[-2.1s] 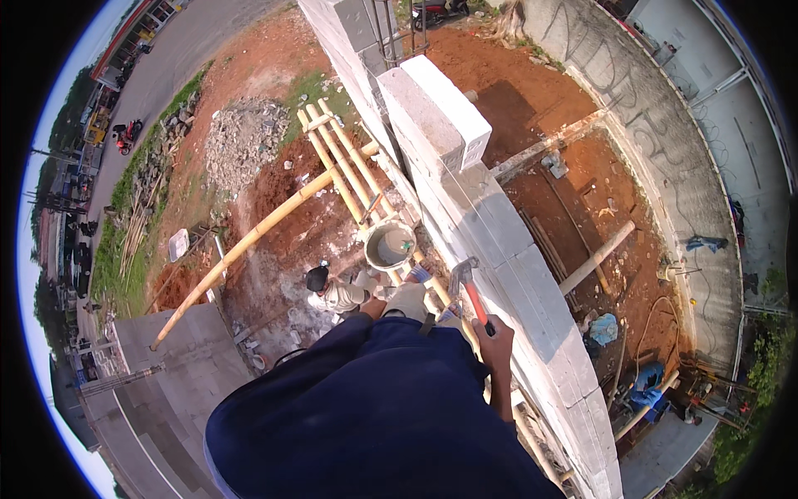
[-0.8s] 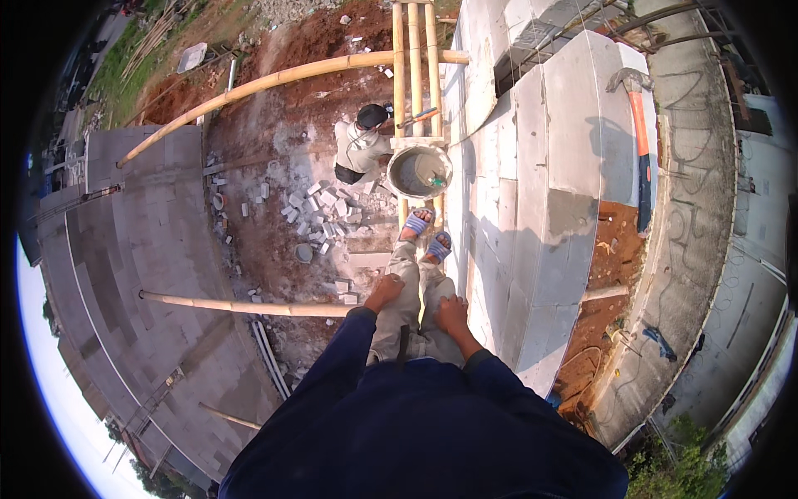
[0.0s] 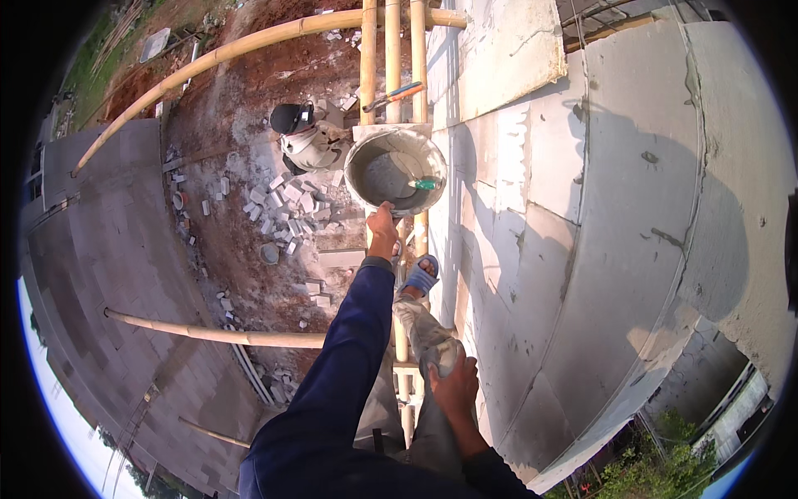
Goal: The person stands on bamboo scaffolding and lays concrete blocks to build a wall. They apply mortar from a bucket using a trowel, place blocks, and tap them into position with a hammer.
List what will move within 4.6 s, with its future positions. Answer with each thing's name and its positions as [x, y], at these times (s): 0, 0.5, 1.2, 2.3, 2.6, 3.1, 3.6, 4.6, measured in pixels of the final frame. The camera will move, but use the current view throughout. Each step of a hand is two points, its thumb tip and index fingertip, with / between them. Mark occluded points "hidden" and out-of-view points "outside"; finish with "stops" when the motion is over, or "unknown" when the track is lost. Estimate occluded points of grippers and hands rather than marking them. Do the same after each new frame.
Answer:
mortar bucket: [395, 172] [389, 364] [463, 497] [502, 471] [479, 479] [438, 455] [461, 469] [438, 461]
green-handled trowel: [413, 178] [372, 280] [451, 285] [518, 279] [555, 245] [561, 217] [522, 265] [507, 241]
left hand: [390, 201]/[388, 203] [337, 376]/[331, 369] [386, 470]/[354, 463] [412, 453]/[399, 440] [387, 467]/[384, 448] [344, 455]/[338, 425] [370, 472]/[364, 443] [348, 461]/[342, 435]
right hand: [432, 367]/[462, 348] [415, 356]/[416, 336] [478, 453]/[487, 440] [555, 447]/[550, 432] [576, 397]/[588, 391] [595, 383]/[601, 378] [544, 413]/[534, 415] [533, 379]/[517, 379]

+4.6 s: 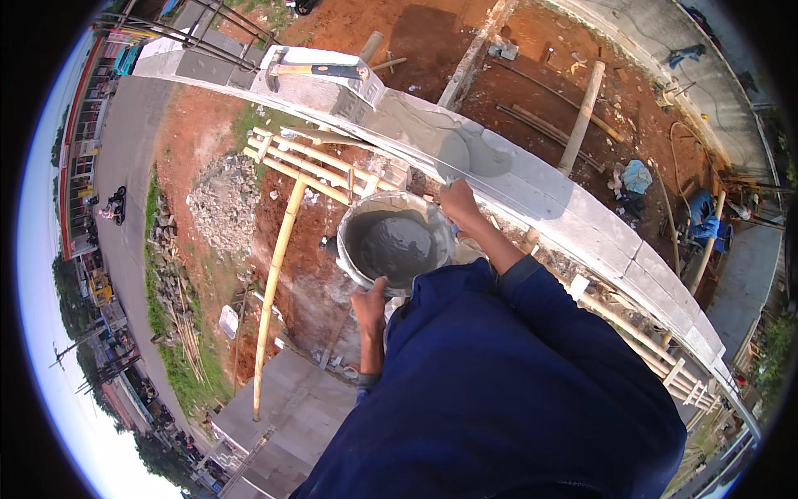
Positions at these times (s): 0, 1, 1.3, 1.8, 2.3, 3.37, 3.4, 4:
mortar bucket: [394, 243] [416, 226] [420, 225] [414, 226] [407, 223] [394, 225] [396, 224] [424, 237]
green-handled trowel: [451, 162] [439, 213] [432, 246] [486, 182] [553, 200] [455, 150] [465, 154] [553, 214]
left hand: [383, 279]/[383, 277] [400, 263]/[391, 266] [405, 256]/[396, 262] [393, 259]/[390, 266] [391, 256]/[388, 260] [375, 254]/[368, 263] [376, 253]/[370, 263] [405, 269]/[398, 274]
right hand: [439, 189]/[444, 197] [465, 238]/[467, 228] [448, 252]/[463, 247] [498, 213]/[508, 199] [547, 232]/[553, 232] [439, 168]/[443, 172] [452, 174]/[455, 176] [547, 227]/[536, 241]

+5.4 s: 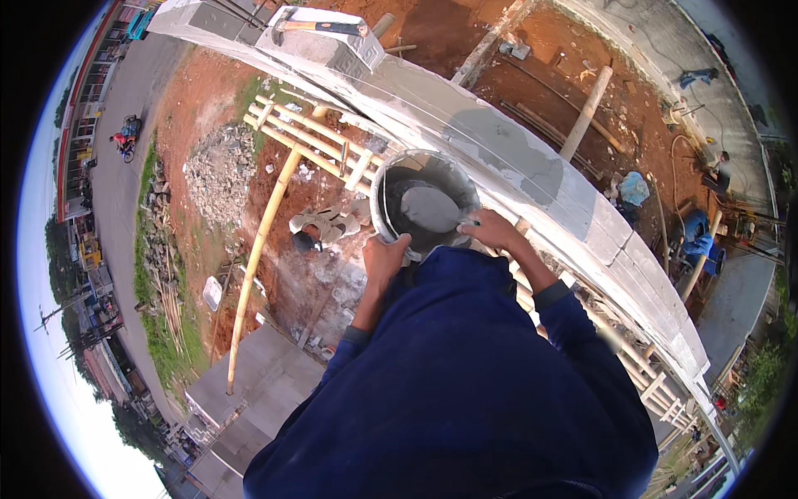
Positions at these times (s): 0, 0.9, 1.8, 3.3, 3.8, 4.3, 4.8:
mortar bucket: [425, 203] [419, 202] [373, 194] [363, 195] [376, 197] stops
green-handled trowel: [439, 213] [574, 194] [388, 101] [448, 141] [538, 204] [426, 118] [447, 114]
left hand: [405, 237]/[391, 249] [395, 225]/[386, 234] [357, 225]/[351, 237] [341, 223]/[344, 229] [350, 224]/[351, 225] stops
right hand: [457, 230]/[466, 221] [559, 218]/[562, 219] [390, 112]/[387, 127] [425, 171]/[431, 173] [516, 219]/[514, 222] [420, 132]/[418, 143] [429, 145]/[432, 144]

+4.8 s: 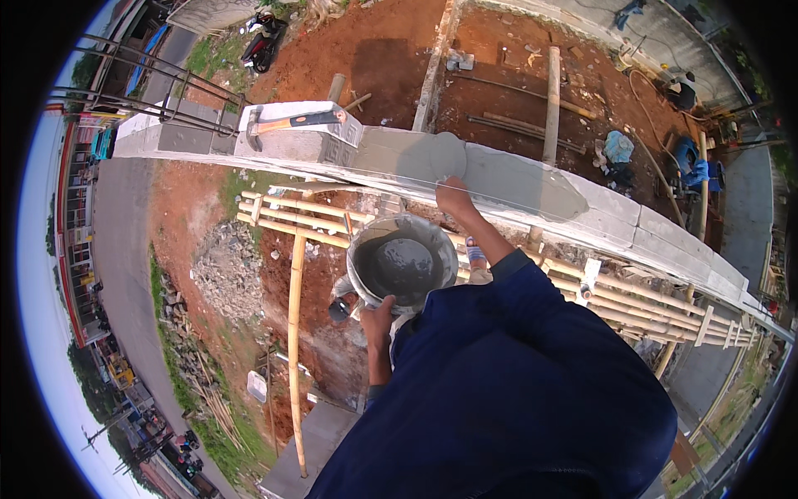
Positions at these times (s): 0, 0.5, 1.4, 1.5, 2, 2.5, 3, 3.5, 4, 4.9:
mortar bucket: [401, 263] [417, 258] [413, 263] [407, 263] [390, 252] [385, 246] [404, 256] [428, 256] [444, 254] [442, 255]
green-handled trowel: [445, 162] [553, 202] [500, 243] [471, 240] [425, 273] [430, 198] [384, 162] [518, 206] [580, 187] [462, 252]
left hand: [390, 298]/[387, 300] [396, 292]/[392, 294] [402, 293]/[399, 300] [402, 293]/[401, 300] [399, 282]/[396, 290] [390, 279]/[391, 286] [388, 287]/[387, 287] [392, 285]/[391, 282] [398, 279]/[395, 278] [415, 284]/[414, 286]
right hand: [439, 198]/[441, 196] [536, 223]/[536, 224] [514, 273]/[518, 270] [494, 268]/[497, 259] [449, 270]/[450, 265] [445, 222]/[452, 224] [388, 191]/[393, 196] [508, 230]/[506, 235] [579, 211]/[575, 217] [489, 271]/[493, 266]

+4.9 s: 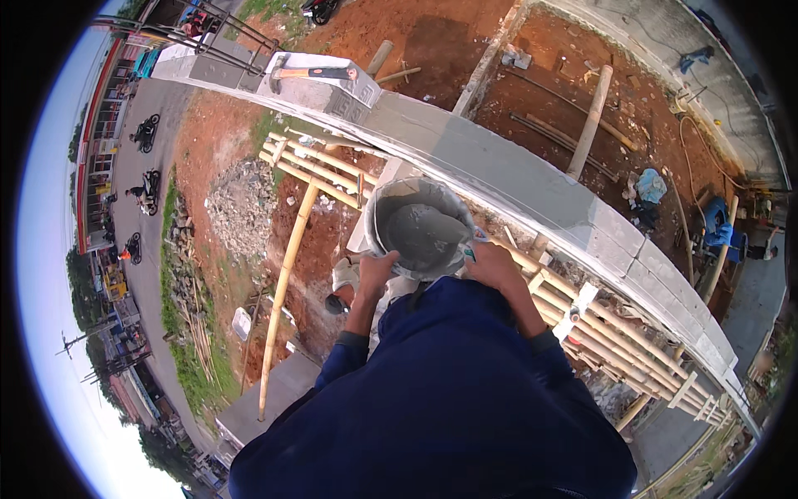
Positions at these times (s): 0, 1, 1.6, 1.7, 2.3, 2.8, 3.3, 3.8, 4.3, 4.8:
mortar bucket: [419, 228] [407, 229] [416, 219] [417, 221] [401, 220] stops
green-handled trowel: [446, 233] [418, 209] stops
light gray concrete block: [378, 197] [378, 197] [378, 197] [378, 197] [380, 208] [359, 239] [376, 288] [414, 301] [353, 270] [344, 227]
left hand: [395, 254]/[395, 256] [416, 247]/[413, 254] [420, 238]/[420, 242] [420, 245]/[418, 249] [384, 222]/[376, 212] [369, 256]/[357, 247] [395, 316]/[377, 316] [431, 348]/[411, 352] [394, 294]/[384, 292] [380, 240]/[376, 240]
right hand: [468, 258]/[475, 255] [482, 253]/[488, 231] [474, 254]/[484, 227] [473, 254]/[484, 227] [469, 248]/[480, 221] [464, 247]/[476, 223] [445, 243]/[449, 228] [434, 254]/[424, 269] [333, 222]/[334, 246] [339, 187]/[334, 192]

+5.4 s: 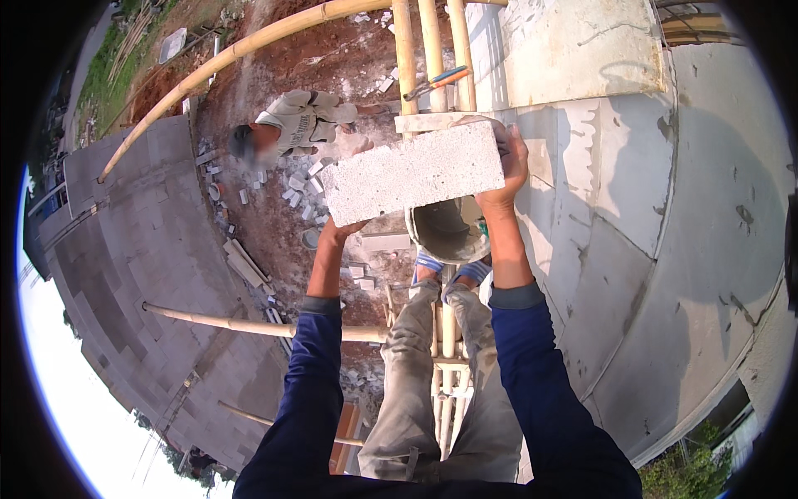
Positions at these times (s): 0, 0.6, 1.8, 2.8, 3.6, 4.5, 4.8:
green-handled trowel: [478, 218] [460, 221] [462, 254] [520, 205] [470, 217] hidden hidden
light gray concrete block: [414, 172] [400, 183] [407, 175] [417, 175] [401, 173] hidden hidden
left hand: [386, 207]/[365, 161] [372, 227]/[329, 169] [379, 218]/[340, 165] [388, 219]/[348, 161] [370, 213]/[343, 164] unknown
right hand: [512, 128]/[467, 119] [457, 236]/[461, 235] [479, 289]/[489, 283] [550, 252]/[555, 234] [436, 178]/[451, 121] unknown

